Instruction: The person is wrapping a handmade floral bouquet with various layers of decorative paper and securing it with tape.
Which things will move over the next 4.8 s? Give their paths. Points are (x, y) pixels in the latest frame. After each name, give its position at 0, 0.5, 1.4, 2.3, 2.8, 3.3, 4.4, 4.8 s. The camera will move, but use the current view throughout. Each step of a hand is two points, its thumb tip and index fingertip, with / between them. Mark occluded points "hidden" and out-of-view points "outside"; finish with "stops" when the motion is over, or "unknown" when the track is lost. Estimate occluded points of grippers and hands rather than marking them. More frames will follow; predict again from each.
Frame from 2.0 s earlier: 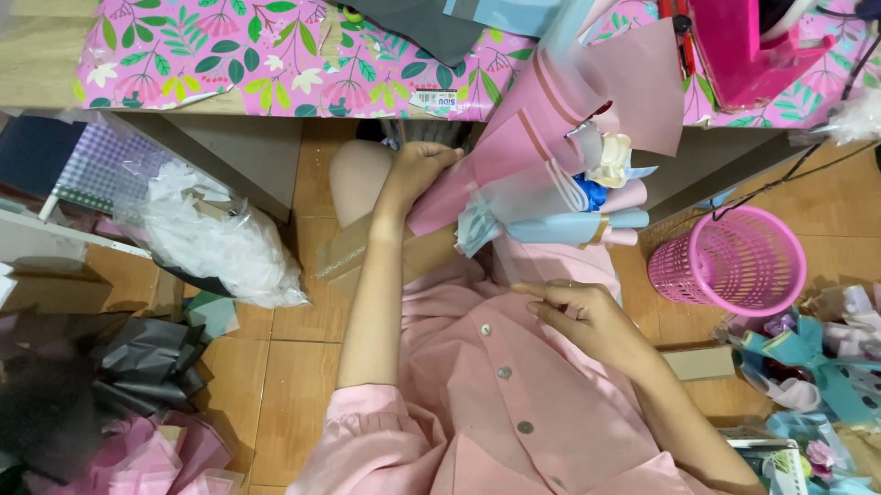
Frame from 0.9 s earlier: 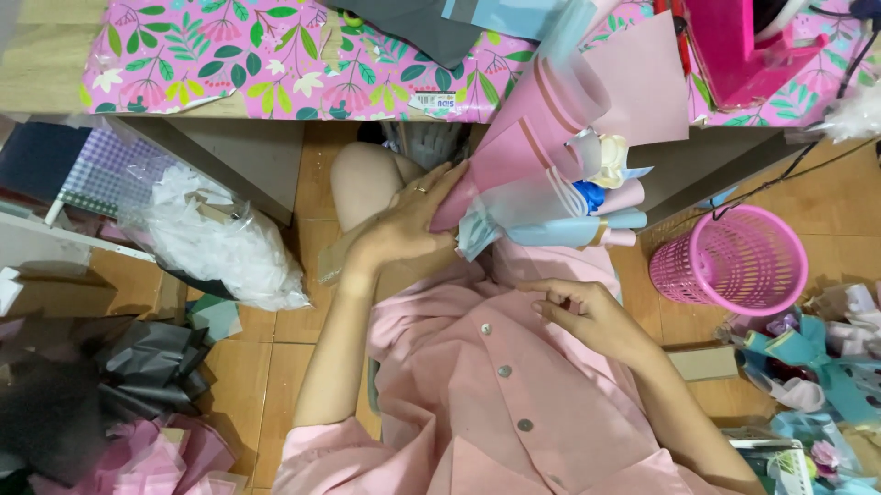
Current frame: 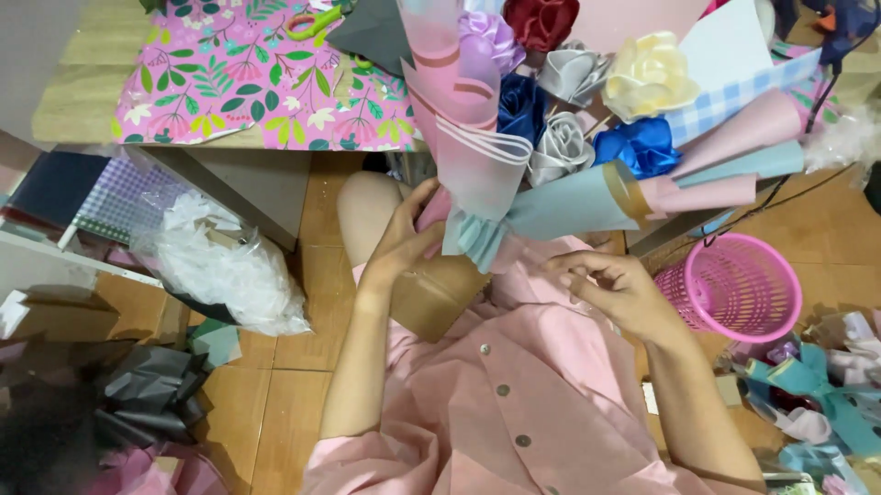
paper-wrapped satin rose bouquet: (537, 158) (529, 155) (550, 156) (553, 149) (506, 155) (329, 200) (295, 172) (446, 134)
dark navy wrapping sheet: (374, 30) (374, 30) (374, 30) (374, 30) (374, 30) (374, 30) (485, 2) (679, 160)
left hand: (456, 225)/(456, 177) (450, 233)/(459, 199) (460, 252)/(466, 223) (524, 241)/(500, 197) (505, 249)/(480, 204) (361, 261)/(365, 256) (332, 224)/(322, 209) (441, 188)/(437, 170)
right hand: (559, 282)/(542, 265) (591, 276)/(590, 242) (549, 237)/(549, 203) (572, 217)/(573, 186) (534, 243)/(554, 195) (444, 287)/(451, 239) outside (805, 208)/(816, 173)

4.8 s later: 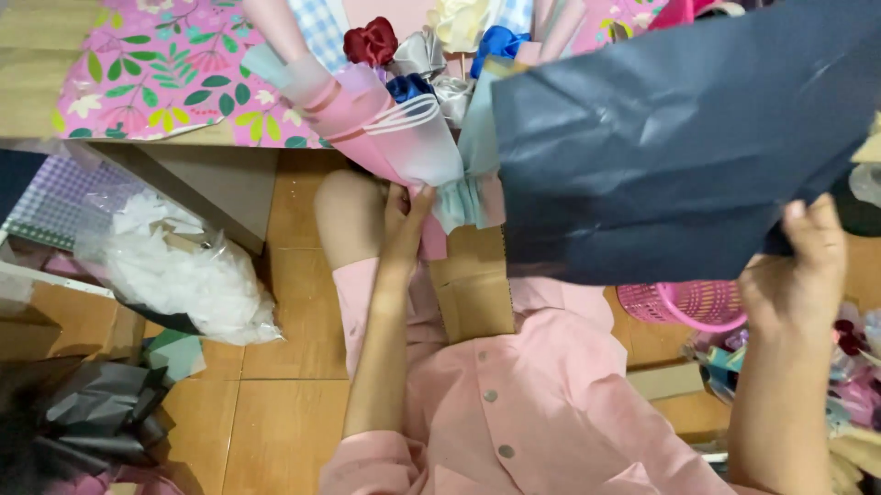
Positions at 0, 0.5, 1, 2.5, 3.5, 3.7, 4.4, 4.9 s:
paper-wrapped satin rose bouquet: (434, 131) (514, 116) (514, 121) (511, 135) (511, 128) stops
dark navy wrapping sheet: (674, 158) (566, 251) (533, 258) (520, 273) (524, 281) (518, 287) (515, 304) (512, 311)
left hand: (428, 187)/(421, 168) (478, 182)/(461, 166) (437, 231)/(445, 223) (472, 224)/(478, 222) (487, 234)/(482, 229) (483, 232)/(483, 229) (476, 231)/(478, 207) (477, 237)/(462, 201)
right hand: (785, 205)/(792, 171) (673, 283)/(669, 273) (627, 288)/(624, 275) (562, 212)/(552, 224) (562, 227)/(552, 232) (559, 229)/(550, 237) (563, 246)/(558, 253) (551, 255)/(551, 264)

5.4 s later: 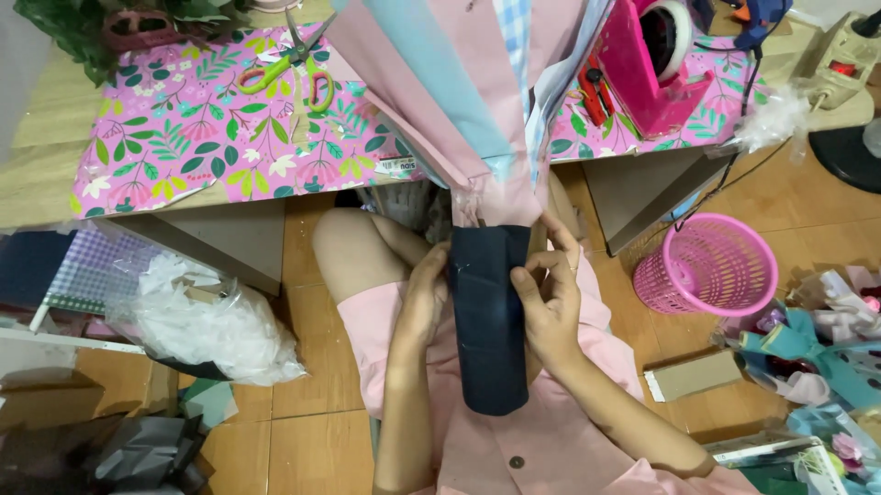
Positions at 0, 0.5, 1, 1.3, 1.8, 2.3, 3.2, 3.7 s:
paper-wrapped satin rose bouquet: (482, 151) (367, 162) (297, 165) (314, 165) (334, 143) (377, 148) (390, 156) (388, 153)
dark navy wrapping sheet: (490, 316) (457, 316) (426, 300) (450, 299) (474, 296) (493, 298) stops
strip of clear tape: hidden hidden hidden hidden (681, 61) (696, 90) (692, 98) (690, 87)
left hand: (449, 243)/(463, 236) (447, 252)/(414, 227) (385, 238)/(367, 226) (397, 244)/(380, 224) (420, 244)/(404, 210) (460, 233)/(421, 212) (456, 239)/(396, 214) (456, 240)/(427, 208)
right hand: (515, 265)/(526, 271) (448, 294)/(497, 232) (500, 350)/(535, 249) (633, 205)/(653, 159) (670, 72)/(670, 82) (707, 98)/(714, 98) (699, 107)/(708, 111) (690, 102)/(705, 114)

